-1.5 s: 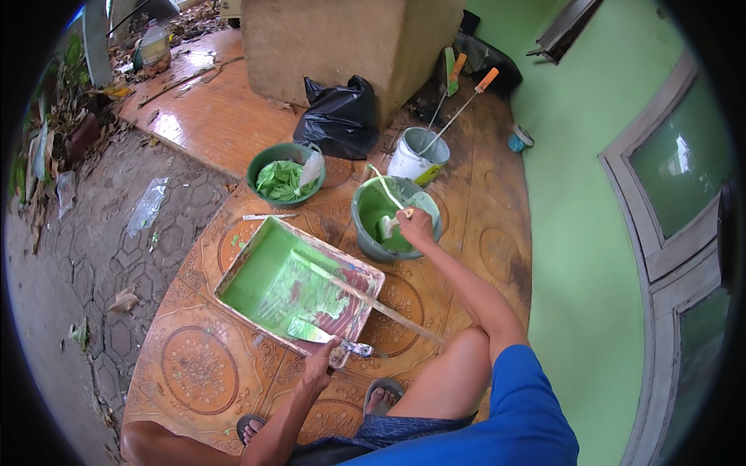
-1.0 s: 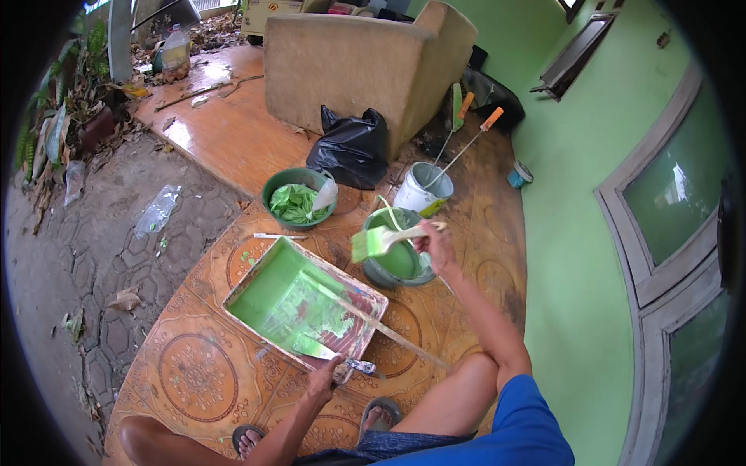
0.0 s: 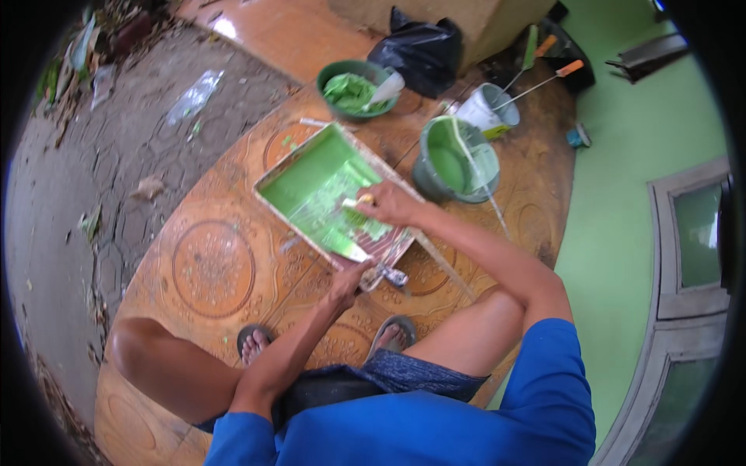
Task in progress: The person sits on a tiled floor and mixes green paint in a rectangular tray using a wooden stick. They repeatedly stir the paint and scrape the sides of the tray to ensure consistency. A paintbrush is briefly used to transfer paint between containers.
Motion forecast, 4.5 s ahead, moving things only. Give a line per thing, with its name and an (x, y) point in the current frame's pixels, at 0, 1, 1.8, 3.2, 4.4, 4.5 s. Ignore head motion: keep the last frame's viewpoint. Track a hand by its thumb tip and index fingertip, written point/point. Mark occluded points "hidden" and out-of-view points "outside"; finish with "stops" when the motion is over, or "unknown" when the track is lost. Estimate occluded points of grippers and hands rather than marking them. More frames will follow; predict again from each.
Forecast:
wooden-handled paintbrush: (357, 207) (366, 197) (458, 144) (391, 160) (368, 183) (413, 150)
right hand: (355, 205)/(359, 196) (370, 181)/(373, 187) (465, 133)/(468, 142) (421, 141)/(416, 149) (382, 179)/(380, 177) (431, 143)/(426, 144)

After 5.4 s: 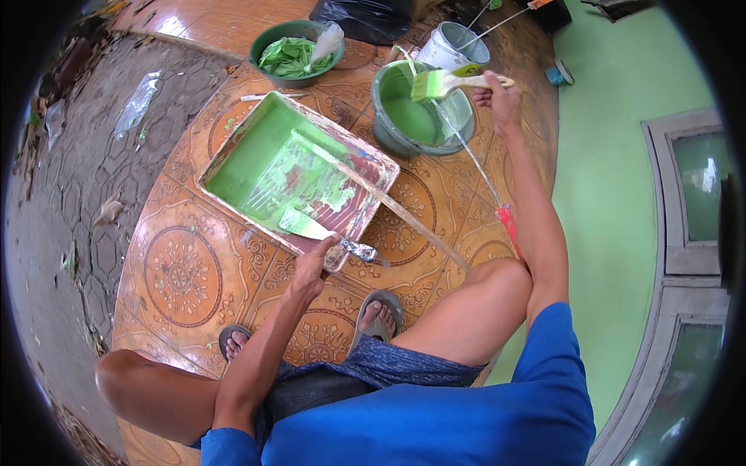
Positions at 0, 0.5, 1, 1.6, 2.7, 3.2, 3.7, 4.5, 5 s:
wooden-handled paintbrush: (456, 82) (464, 117) (449, 124) stops
long wooden stirring stick: (382, 197) (382, 197) (377, 187) (341, 181) (341, 192) (364, 164) (366, 164) (358, 159) (356, 170)
left hand: (336, 236)/(336, 241) (339, 235)/(341, 238) (341, 236)/(342, 241) (350, 227)/(352, 234) stops
right hand: (485, 74)/(478, 79) (481, 105)/(480, 110) (414, 225)/(414, 197) (391, 194)/(374, 173) (391, 204)/(374, 184) (390, 185)/(378, 164) (392, 180)/(381, 160) (382, 172)/(368, 154) (383, 184)/(369, 163)

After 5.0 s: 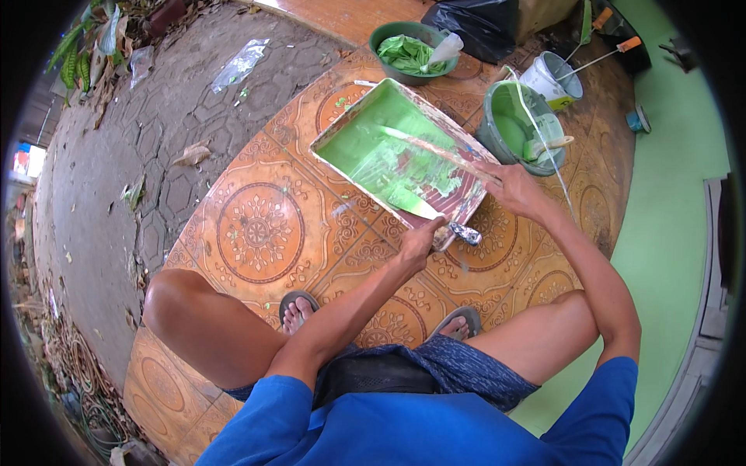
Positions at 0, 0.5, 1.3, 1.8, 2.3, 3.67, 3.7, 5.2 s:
long wooden stirring stick: (469, 167) (455, 182) (453, 188) (466, 184) (475, 171) (477, 178) (478, 177) (457, 198)
right hand: (489, 186)/(479, 164) (481, 201)/(469, 180) (471, 198)/(460, 183) (481, 195)/(469, 176) (498, 185)/(489, 170) (494, 198)/(492, 190) (494, 196)/(493, 184) (476, 204)/(465, 189)

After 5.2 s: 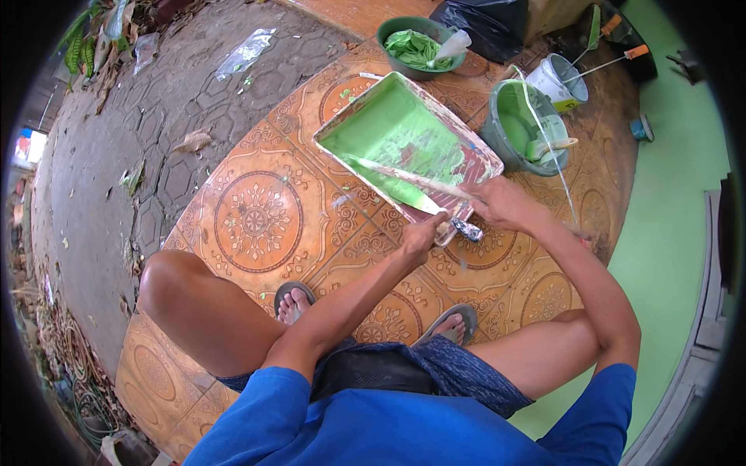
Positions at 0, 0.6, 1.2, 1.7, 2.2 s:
long wooden stirring stick: (459, 193) (478, 173) (490, 165) (488, 159) (468, 169)
right hand: (478, 200)/(468, 186) (501, 188)/(492, 175) (508, 177)/(502, 165) (499, 171)/(493, 157) (481, 181)/(473, 167)

